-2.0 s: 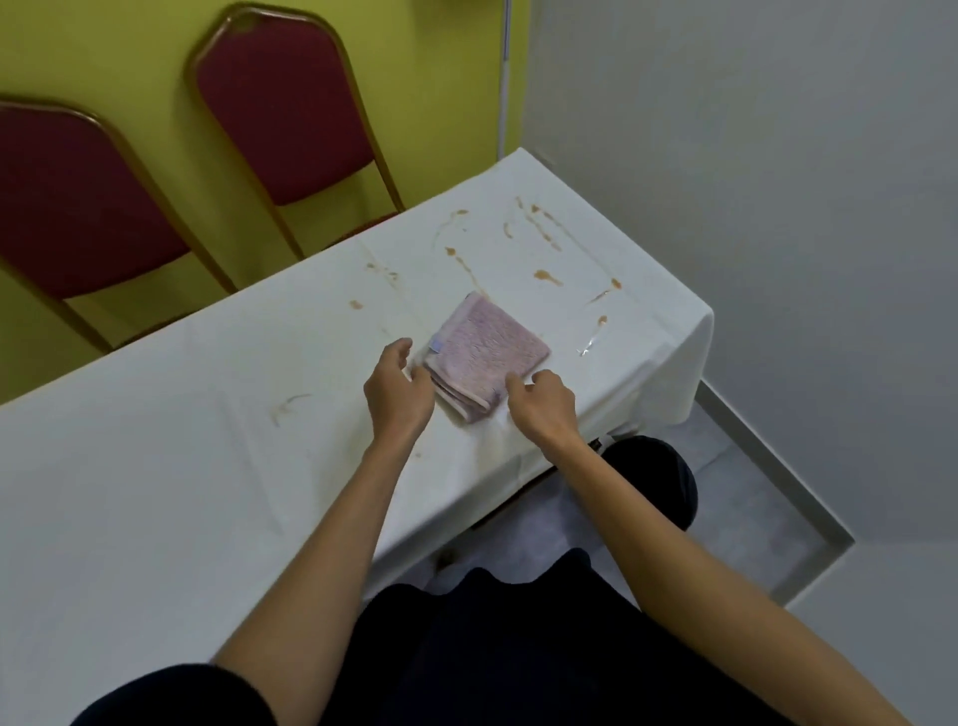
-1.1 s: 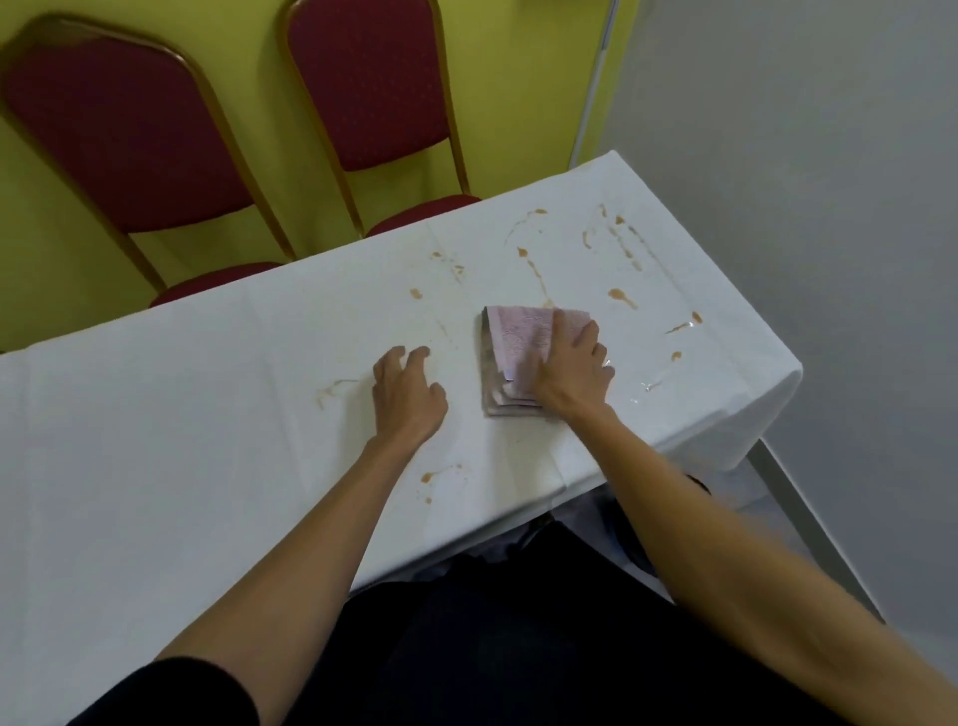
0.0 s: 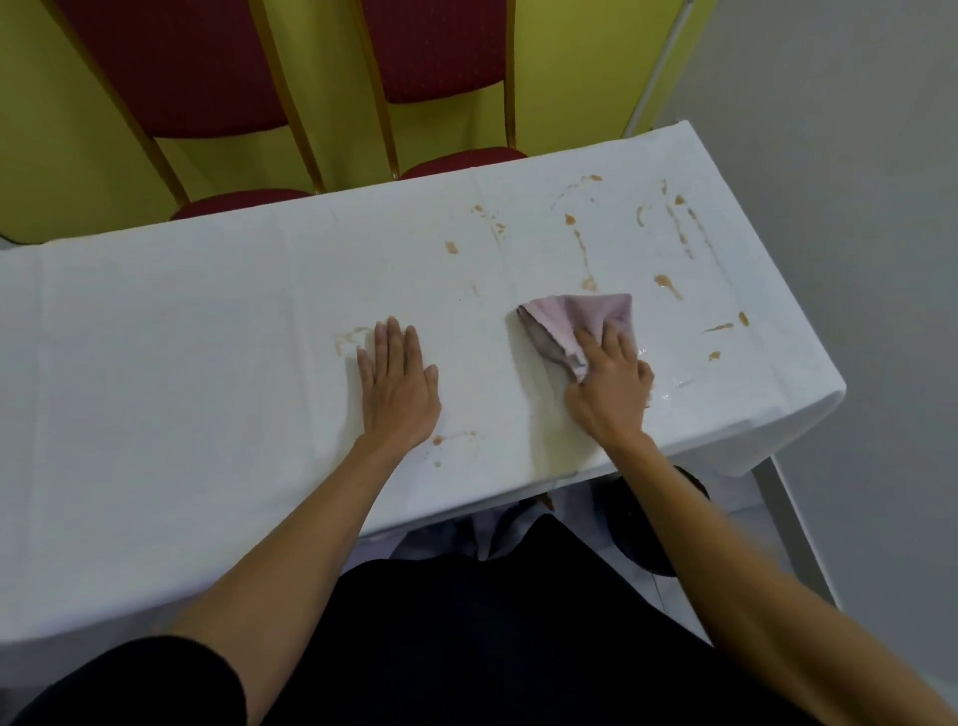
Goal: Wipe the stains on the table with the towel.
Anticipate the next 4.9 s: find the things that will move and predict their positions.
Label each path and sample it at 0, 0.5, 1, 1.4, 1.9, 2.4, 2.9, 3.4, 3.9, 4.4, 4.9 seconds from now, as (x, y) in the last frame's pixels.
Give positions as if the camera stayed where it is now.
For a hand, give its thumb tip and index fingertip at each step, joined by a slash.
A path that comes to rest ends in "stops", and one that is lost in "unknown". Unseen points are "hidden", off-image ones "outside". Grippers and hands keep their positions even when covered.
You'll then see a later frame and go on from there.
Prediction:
pink towel: (584, 344) (482, 389) (504, 403) (499, 373) (395, 375) (352, 349) (427, 327) (452, 357) (456, 363) (379, 399) (461, 329)
left hand: (424, 363)/(400, 326) (314, 425)/(271, 399) (310, 427)/(273, 402) (311, 427)/(273, 401) (280, 393)/(256, 363) (296, 362)/(259, 336) (279, 372)/(265, 342) (281, 371)/(264, 340) (246, 396)/(220, 372) stops
right hand: (574, 372)/(582, 329) (462, 429)/(459, 390) (499, 454)/(500, 408) (502, 403)/(500, 371) (418, 424)/(389, 383) (346, 383)/(334, 347) (425, 361)/(419, 309) (466, 410)/(439, 365) (472, 415)/(448, 370) (380, 449)/(370, 402) (463, 366)/(453, 319)

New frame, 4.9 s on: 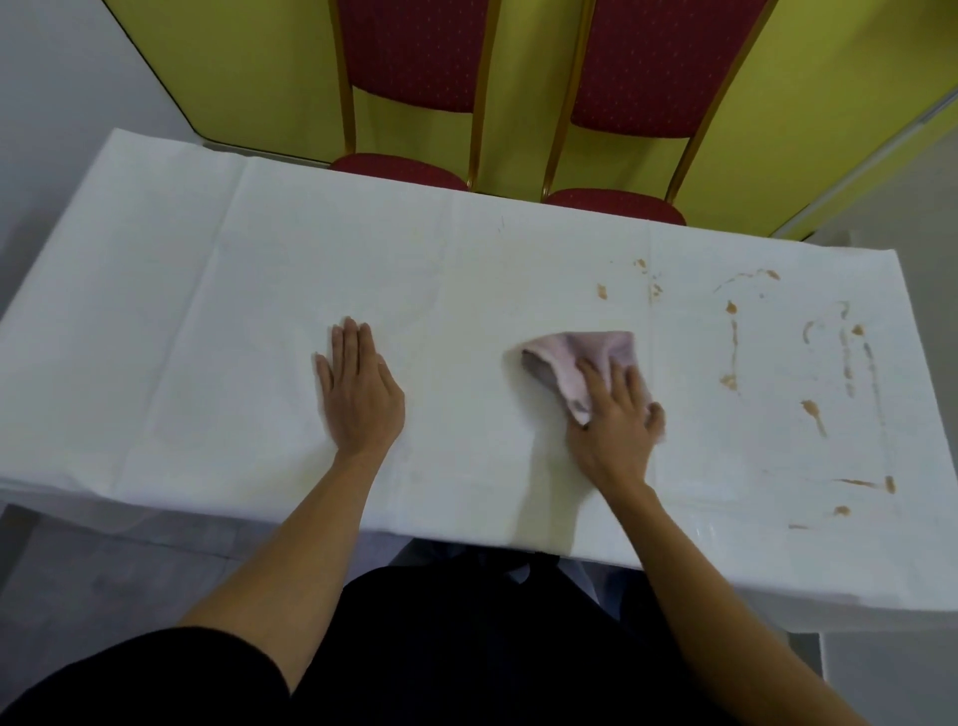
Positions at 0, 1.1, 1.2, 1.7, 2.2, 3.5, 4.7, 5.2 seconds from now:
pink towel: (588, 379) (490, 276) (487, 272) (508, 230) (604, 230) (714, 269) (855, 291) (754, 280)
left hand: (368, 361)/(354, 330) (441, 284)/(414, 249) (461, 282)/(425, 249) (436, 305)/(425, 270) (439, 305)/(423, 266) (558, 290)/(538, 258) (666, 300)/(648, 266) (666, 301)/(648, 267)
right hand: (575, 415)/(583, 365) (486, 290)/(488, 259) (466, 276)/(477, 261) (493, 237)/(500, 197) (586, 234)/(596, 208) (702, 261)/(715, 240) (843, 289)/(858, 266) (736, 281)/(755, 246)

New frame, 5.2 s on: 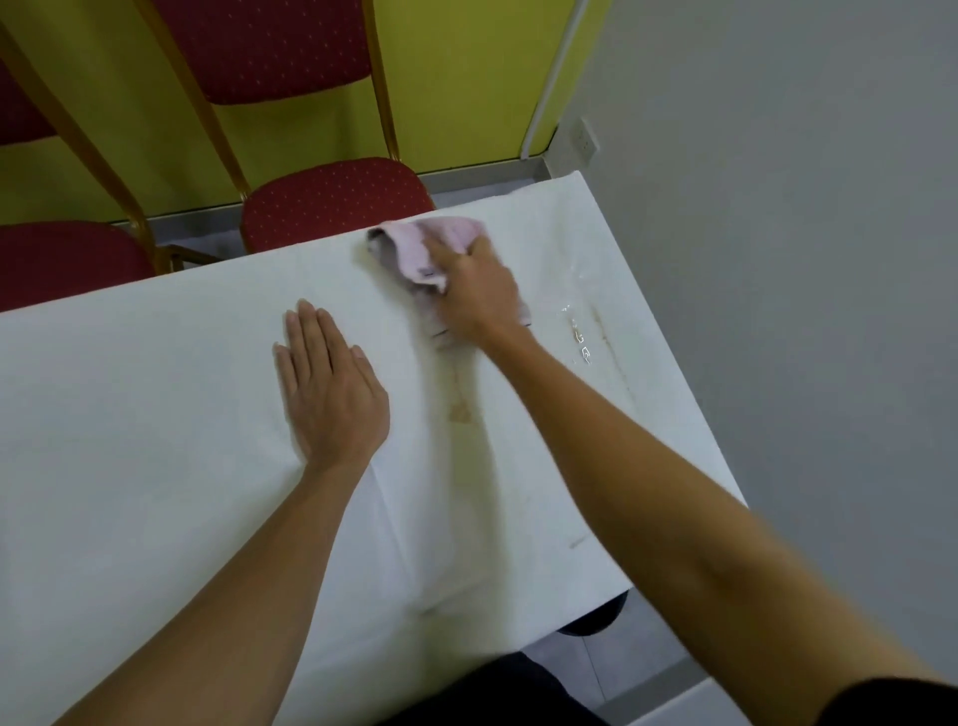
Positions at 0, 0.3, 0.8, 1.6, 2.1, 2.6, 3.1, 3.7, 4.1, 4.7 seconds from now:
pink towel: (445, 272) (458, 233) (498, 233) (525, 249) (444, 341) (537, 327) (591, 345) (577, 386) (458, 425) (514, 411)
left hand: (347, 352)/(308, 317) (347, 352)/(310, 315) (347, 351)/(308, 314) (348, 352)/(309, 316) (366, 372)/(324, 335) stops
right hand: (423, 284)/(429, 230) (440, 231)/(452, 198) (481, 229)/(491, 195) (510, 247)/(519, 212) (428, 362)/(425, 307) (525, 341)/(534, 289) (586, 363)/(590, 299) (560, 405)/(572, 342) (446, 443)/(447, 374) (496, 438)/(489, 378)

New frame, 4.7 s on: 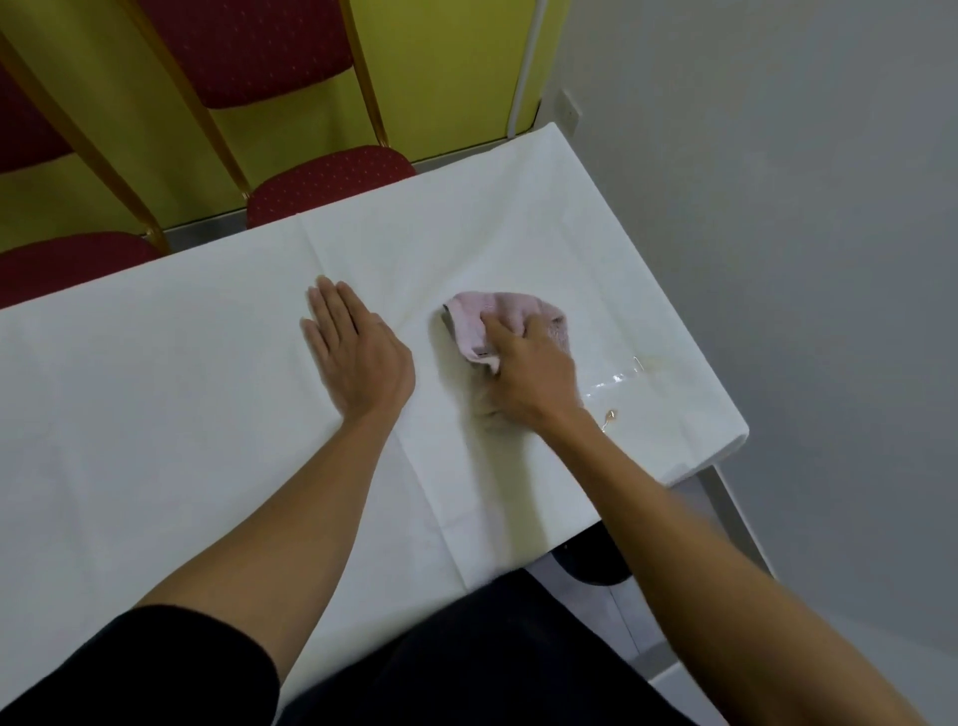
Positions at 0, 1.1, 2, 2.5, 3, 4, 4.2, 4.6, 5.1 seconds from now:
pink towel: (509, 344) (480, 371) (506, 469) (628, 432) (697, 418) (581, 414) (612, 375) (588, 326) (570, 330)
left hand: (368, 323)/(330, 292) (413, 377)/(384, 321) (455, 449)/(421, 396) (457, 440)/(430, 395) (504, 445)/(466, 409) (540, 447)/(501, 403) (536, 439)/(498, 405) (497, 420)/(472, 383) (446, 356)/(412, 327)
right hand: (494, 370)/(483, 317) (472, 382)/(473, 329) (494, 502)/(500, 431) (609, 471)/(614, 398) (683, 437)/(692, 382) (574, 457)/(569, 394) (610, 399)/(611, 346) (599, 339)/(595, 288) (578, 327)/(565, 289)

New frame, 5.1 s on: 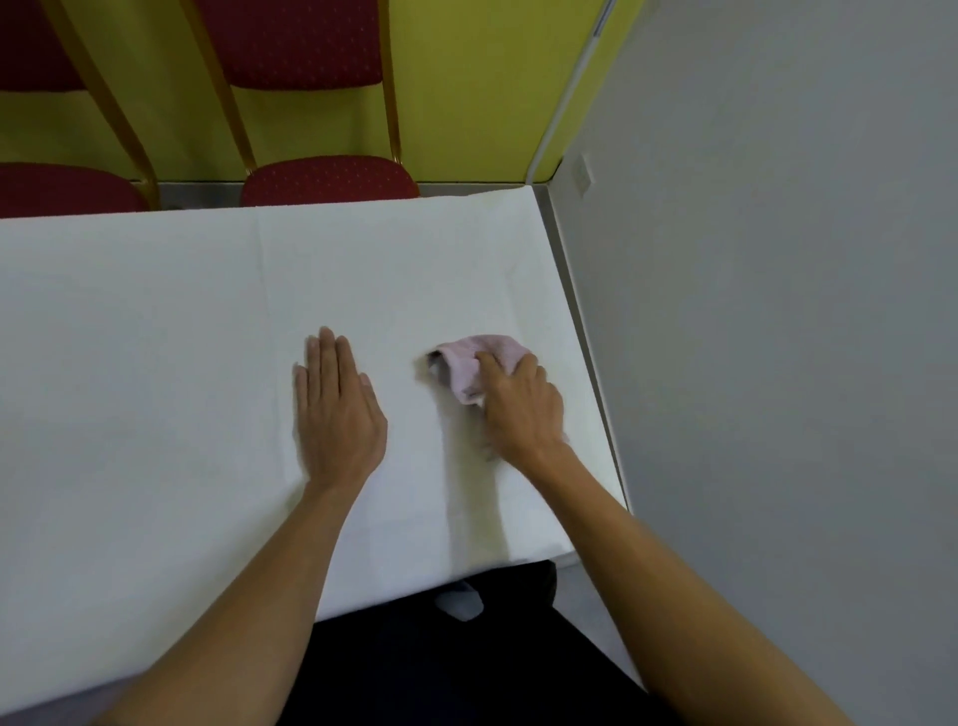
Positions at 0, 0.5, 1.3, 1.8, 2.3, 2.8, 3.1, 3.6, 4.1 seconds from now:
pink towel: (484, 385) (417, 379) (495, 386) (548, 338) (547, 432) (527, 376) (547, 431) (558, 417) (446, 361)
left hand: (353, 379)/(329, 343) (354, 381)/(329, 345) (418, 368)/(392, 328) (425, 369)/(398, 333) (425, 368)/(398, 332) (423, 368)/(396, 331) (424, 369)/(397, 332) (423, 368)/(396, 332) (341, 408)/(311, 373)
right hand: (490, 384)/(489, 345) (418, 382)/(418, 343) (504, 379)/(513, 349) (553, 347)/(561, 312) (551, 440)/(547, 409) (523, 380)/(532, 365) (546, 423)/(553, 400) (555, 424)/(560, 400) (443, 380)/(449, 347)

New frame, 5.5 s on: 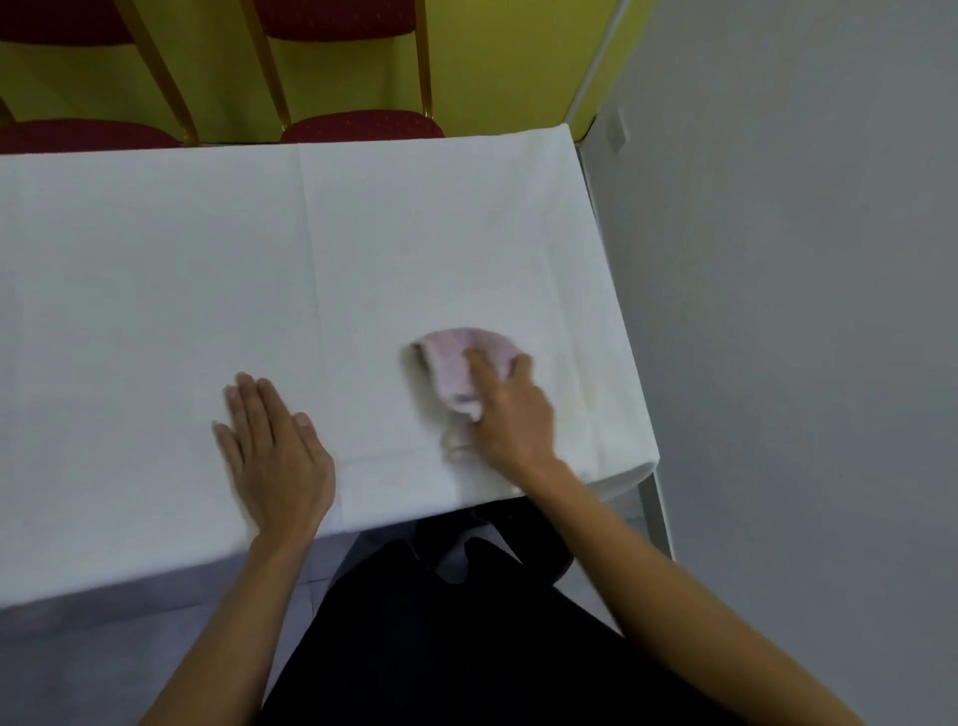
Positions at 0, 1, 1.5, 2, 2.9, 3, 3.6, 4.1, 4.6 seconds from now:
pink towel: (472, 382) (479, 410) (222, 430) (270, 393) (287, 357) (218, 358) (304, 277) (212, 270) (63, 282)
left hand: (290, 421)/(251, 390) (279, 429)/(239, 396) (12, 476)/outside (13, 477)/outside outside outside (29, 362)/outside (27, 363)/outside (47, 301)/outside
right hand: (468, 413)/(477, 350) (462, 438)/(475, 378) (209, 459)/(222, 393) (258, 417)/(268, 359) (271, 367)/(298, 322) (206, 375)/(222, 323) (292, 284)/(309, 242) (209, 275)/(208, 232) (44, 289)/(43, 254)

